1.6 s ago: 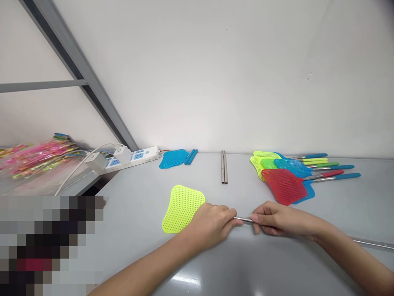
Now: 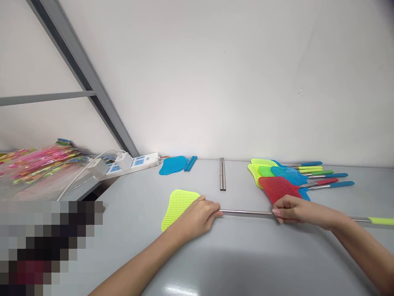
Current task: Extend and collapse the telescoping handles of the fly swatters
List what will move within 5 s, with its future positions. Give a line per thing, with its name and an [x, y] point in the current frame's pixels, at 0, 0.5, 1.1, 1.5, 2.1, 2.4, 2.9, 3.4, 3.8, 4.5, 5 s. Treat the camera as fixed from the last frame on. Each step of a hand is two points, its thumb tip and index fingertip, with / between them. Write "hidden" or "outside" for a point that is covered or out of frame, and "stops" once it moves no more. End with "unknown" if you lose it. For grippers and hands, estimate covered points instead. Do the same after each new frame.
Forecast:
neon yellow telescoping fly swatter: [252, 213] [253, 218] [255, 221] [254, 224] [253, 216] [252, 213] [250, 218] [252, 223] [252, 220] [255, 216] [257, 229]
left hand: [221, 211]/[212, 221] [222, 214]/[215, 224] [224, 215]/[217, 225] [224, 218]/[217, 226] [223, 210]/[212, 219] [220, 208]/[209, 217] [222, 216]/[214, 227] [227, 221]/[218, 233] [227, 217]/[218, 228] [222, 216]/[214, 226] [228, 227]/[221, 236]
right hand: [272, 212]/[284, 224] [270, 218]/[284, 232] [269, 219]/[281, 235] [267, 222]/[279, 238] [274, 219]/[277, 231] [276, 218]/[283, 229] [271, 222]/[294, 222] [268, 227]/[289, 226] [268, 224]/[278, 235] [275, 218]/[284, 232] [271, 228]/[286, 243]

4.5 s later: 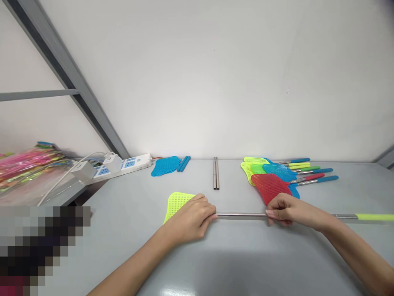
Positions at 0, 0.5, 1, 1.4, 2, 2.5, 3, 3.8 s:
neon yellow telescoping fly swatter: [247, 215] [250, 227] [247, 221] [249, 216] [247, 206] [248, 211] [251, 217] [252, 217]
left hand: [215, 216]/[207, 226] [221, 227]/[215, 236] [219, 221]/[211, 230] [220, 216]/[219, 214] [196, 185]/[190, 178] [199, 189]/[191, 181] [201, 191]/[194, 182] [202, 190]/[195, 181]
right hand: [267, 215]/[276, 228] [263, 226]/[278, 239] [266, 228]/[274, 232] [269, 218]/[277, 226] [266, 209]/[276, 220] [263, 213]/[276, 226] [264, 216]/[273, 233] [264, 214]/[269, 232]

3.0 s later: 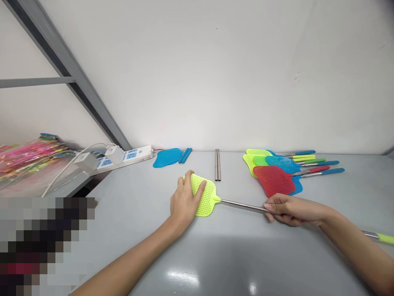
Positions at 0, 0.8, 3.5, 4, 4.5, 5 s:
right hand: [265, 206]/[272, 222] [264, 205]/[269, 222] [254, 206]/[264, 222] stops

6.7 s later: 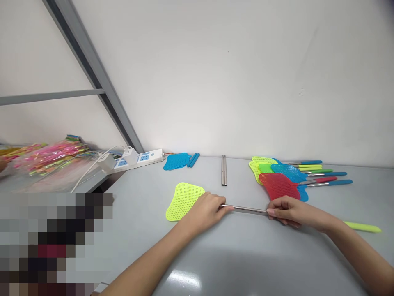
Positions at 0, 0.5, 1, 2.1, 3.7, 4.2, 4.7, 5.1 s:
neon yellow telescoping fly swatter: [250, 210] [253, 212] stops
right hand: [269, 212]/[276, 222] [270, 214]/[280, 227] [269, 214]/[283, 228] [267, 215]/[275, 233] unknown

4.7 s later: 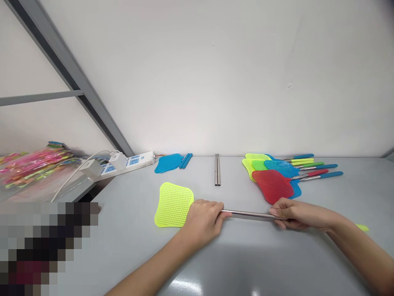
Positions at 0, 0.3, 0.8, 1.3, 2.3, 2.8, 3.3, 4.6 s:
neon yellow telescoping fly swatter: [250, 214] [248, 214] [246, 214] [242, 210] [248, 216] [247, 214] [245, 209] [254, 229]
left hand: [229, 212]/[217, 220] [229, 214]/[219, 219] [229, 213]/[222, 222] [222, 207]/[214, 218] [231, 217]/[222, 224] [234, 215]/[224, 222] [223, 208]/[215, 216] [238, 229]/[232, 233]
right hand: [270, 213]/[285, 231] [266, 210]/[271, 230] [268, 220]/[270, 228] [282, 207]/[292, 215] [292, 213]/[308, 230] [285, 215]/[297, 231] [285, 216]/[299, 227] [269, 226]/[282, 242]

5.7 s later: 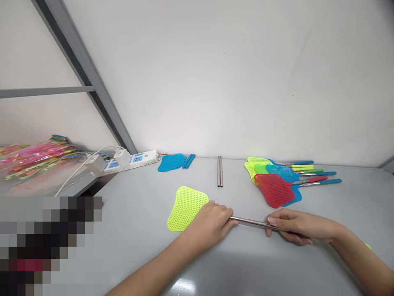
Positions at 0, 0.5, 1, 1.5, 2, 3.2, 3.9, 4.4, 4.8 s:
neon yellow telescoping fly swatter: [252, 222] [244, 197] [246, 206] [250, 214] [249, 219] [250, 219] [252, 207] stops
left hand: [238, 222]/[227, 225] [224, 199]/[216, 208] [232, 211]/[223, 220] [235, 218]/[227, 228] [236, 222]/[227, 233] [243, 223]/[233, 232] [234, 210]/[227, 220] [232, 209]/[225, 220] [228, 208]/[224, 221]
right hand: [269, 220]/[271, 238] [280, 190]/[274, 198] [264, 196]/[257, 202] [259, 202]/[262, 226] [258, 208]/[266, 234] [254, 205]/[260, 232] [266, 192]/[266, 202] [280, 187]/[293, 196] [283, 184]/[293, 202]

